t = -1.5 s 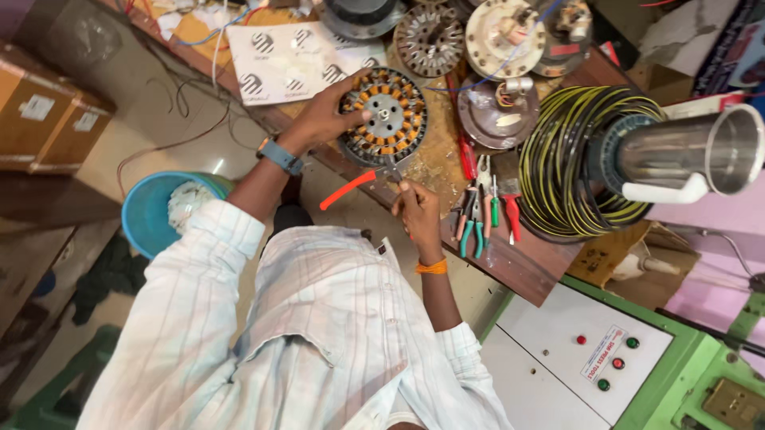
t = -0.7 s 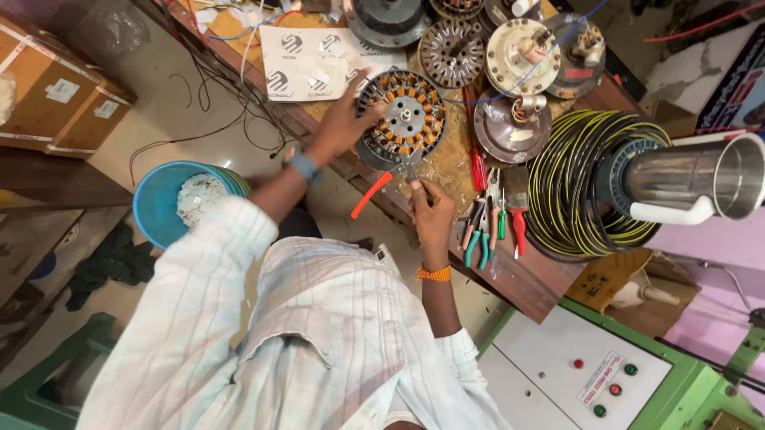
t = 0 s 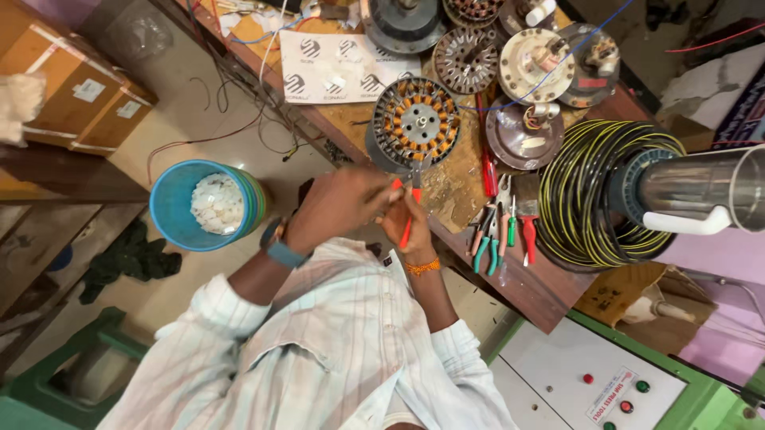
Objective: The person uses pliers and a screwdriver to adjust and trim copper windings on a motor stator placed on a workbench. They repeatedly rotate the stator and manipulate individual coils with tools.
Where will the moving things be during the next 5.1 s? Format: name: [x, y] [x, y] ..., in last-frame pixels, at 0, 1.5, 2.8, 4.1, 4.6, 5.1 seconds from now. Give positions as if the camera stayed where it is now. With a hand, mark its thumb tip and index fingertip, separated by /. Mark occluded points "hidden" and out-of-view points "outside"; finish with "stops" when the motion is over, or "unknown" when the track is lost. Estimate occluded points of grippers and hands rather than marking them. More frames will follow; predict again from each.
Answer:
red-handled cutting pliers: [408, 191] [450, 251] [426, 197] [410, 186] stops
left hand: [387, 199]/[380, 196] [420, 156]/[422, 148] [414, 164]/[422, 99] [388, 158]/[445, 90] [391, 159]/[435, 94] [390, 156]/[441, 96]
right hand: [412, 190]/[397, 191] [442, 245]/[441, 247] [443, 201]/[438, 219] [431, 194]/[418, 192] [425, 194]/[415, 200] [424, 200]/[423, 195]

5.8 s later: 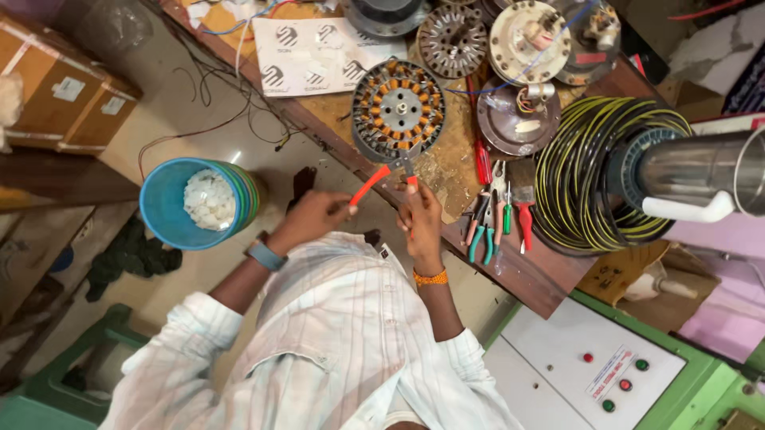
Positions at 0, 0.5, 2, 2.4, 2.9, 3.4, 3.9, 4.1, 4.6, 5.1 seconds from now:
red-handled cutting pliers: [397, 174] [400, 182] [470, 255] [467, 247] [432, 252] [441, 258] [444, 268] [448, 266] [471, 260] [480, 246]
copper-wound motor stator: [400, 109] [400, 109] [405, 110] [405, 111] [407, 109] [417, 113] [414, 101] [411, 100] [408, 114] [408, 114]
left hand: [353, 211]/[351, 209] [370, 256]/[382, 236] [400, 152]/[408, 148] [402, 153]/[406, 148] [407, 151]/[411, 144] [447, 127]/[455, 108] [456, 115]/[448, 97] [447, 112]/[441, 109] [387, 56]/[373, 59] [367, 98]/[369, 86]
right hand: [410, 184]/[397, 183] [406, 186]/[369, 180] [464, 252]/[462, 246] [460, 242]/[457, 234] [429, 261]/[431, 253] [438, 268]/[436, 253] [441, 278]/[440, 264] [444, 276]/[443, 262] [467, 256]/[465, 254] [474, 259]/[485, 246]

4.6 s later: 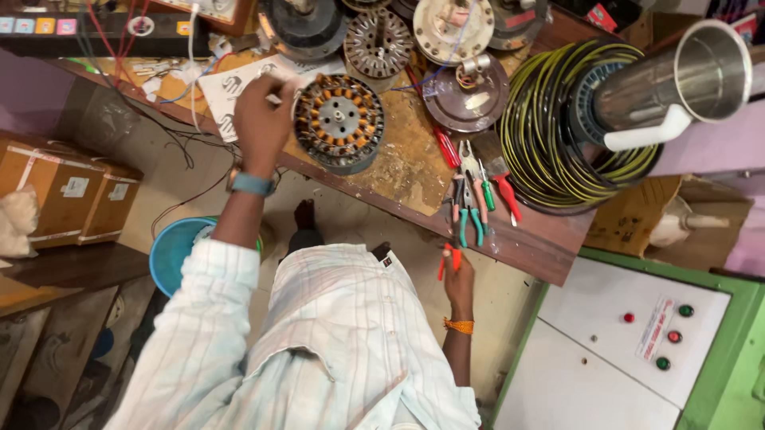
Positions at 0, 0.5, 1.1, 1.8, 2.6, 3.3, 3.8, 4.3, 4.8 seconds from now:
red-handled cutting pliers: [452, 252] [451, 236] [383, 220] [360, 209] [349, 196] [347, 208] [346, 204] [347, 207] [355, 211]
copper-wound motor stator: [338, 117] [338, 117] [338, 117] [338, 117] [338, 117] [338, 117] [338, 117] [338, 117] [321, 138]
left hand: [293, 84]/[284, 90] [296, 126]/[300, 114] [338, 232]/[350, 227] [326, 200]/[320, 179] [304, 210]/[306, 203] [318, 232]/[316, 234] [328, 245]/[322, 247] [312, 207]/[303, 194] [325, 188]/[324, 164]
right hand: [446, 250]/[446, 248] [448, 251]/[456, 235] [397, 225]/[395, 213] [374, 222]/[376, 207] [364, 214]/[364, 200] [358, 216]/[362, 202] [353, 218]/[342, 197] [354, 215]/[339, 222] [353, 221]/[342, 229]

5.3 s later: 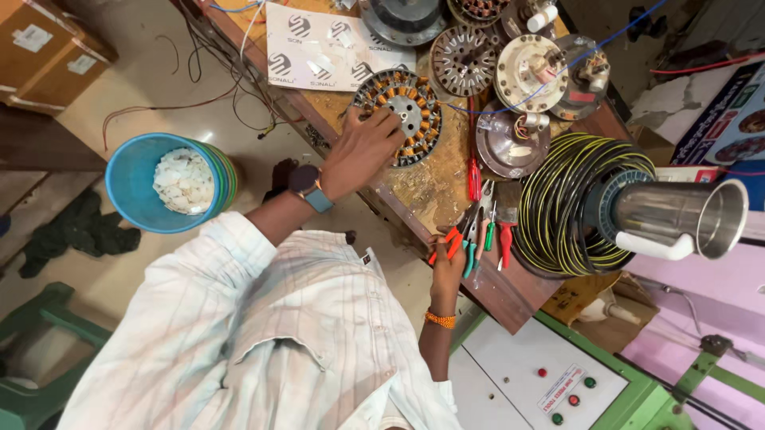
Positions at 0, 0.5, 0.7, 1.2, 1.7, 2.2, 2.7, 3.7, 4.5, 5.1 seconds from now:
red-handled cutting pliers: [452, 239] [429, 229] [430, 211] [424, 195] [380, 181] [382, 178] [385, 181] [427, 240] [436, 242] [448, 247]
left hand: [391, 156]/[397, 141] [381, 165]/[387, 146] [393, 211]/[402, 208] [391, 199]/[374, 224] [357, 174]/[349, 166] [343, 208]/[343, 200] [346, 217]/[346, 213] [390, 156]/[394, 146] [428, 146]/[426, 134] [429, 205]/[426, 199]
right hand: [440, 237]/[438, 227] [424, 229]/[411, 226] [426, 223]/[411, 224] [434, 209]/[439, 190] [397, 193]/[397, 176] [401, 191]/[384, 179] [399, 185]/[395, 174] [418, 238]/[422, 238] [437, 239]/[425, 239] [445, 245]/[429, 240]

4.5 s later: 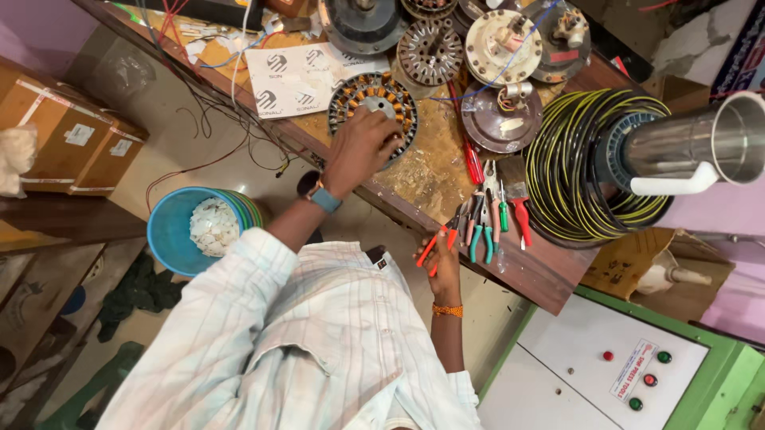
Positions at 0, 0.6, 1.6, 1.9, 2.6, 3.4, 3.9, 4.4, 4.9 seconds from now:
red-handled cutting pliers: [445, 236] [455, 240] [385, 181] [383, 172] [384, 178] [394, 176] [389, 201] [388, 200] [380, 198]
left hand: [401, 144]/[396, 133] [419, 201]/[416, 196] [345, 134]/[339, 122] [358, 155]/[356, 124] [349, 138]/[339, 105] [365, 236]/[369, 226] [375, 175]/[376, 157] [420, 137]/[419, 134] [367, 112]/[363, 109]
right hand: [444, 233]/[433, 236] [450, 238]/[435, 236] [403, 189]/[401, 176] [403, 182]/[393, 172] [393, 191]/[384, 185] [398, 183]/[398, 181] [388, 210]/[373, 201] [379, 211]/[369, 199] [377, 208]/[365, 191]

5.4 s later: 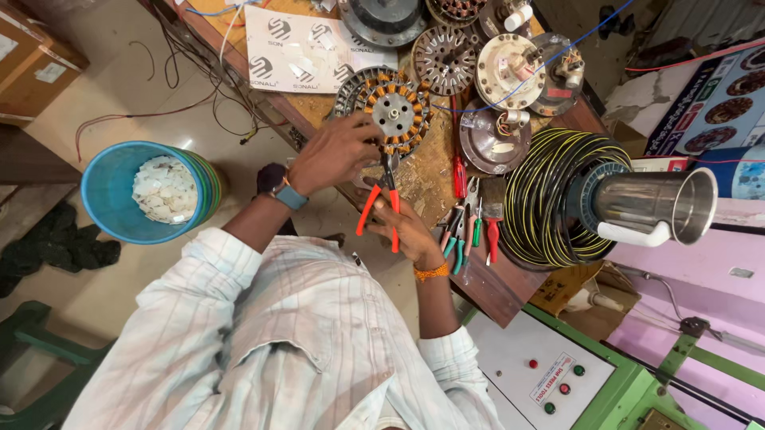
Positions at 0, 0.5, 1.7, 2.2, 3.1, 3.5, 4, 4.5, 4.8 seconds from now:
red-handled cutting pliers: [385, 195] [390, 190] [379, 202] [433, 243] [450, 209] [432, 209] [390, 187] [387, 188] [376, 192]
copper-wound motor stator: [393, 113] [395, 112] [394, 110] [399, 118] [407, 122] stops
left hand: [364, 161]/[372, 158] [366, 162]/[372, 156] [368, 164]/[371, 157] [391, 164]/[393, 146] [411, 203]/[414, 187] [408, 205]/[389, 230] [368, 185]/[360, 174] [350, 207]/[354, 202] [344, 191]/[341, 197]
right hand: [378, 201]/[368, 189] [398, 195]/[369, 181] [374, 197]/[363, 207] [421, 236]/[427, 237] [466, 217]/[451, 216] [441, 213]/[427, 217] [401, 202]/[391, 209] [397, 195]/[400, 185] [364, 207]/[360, 182]

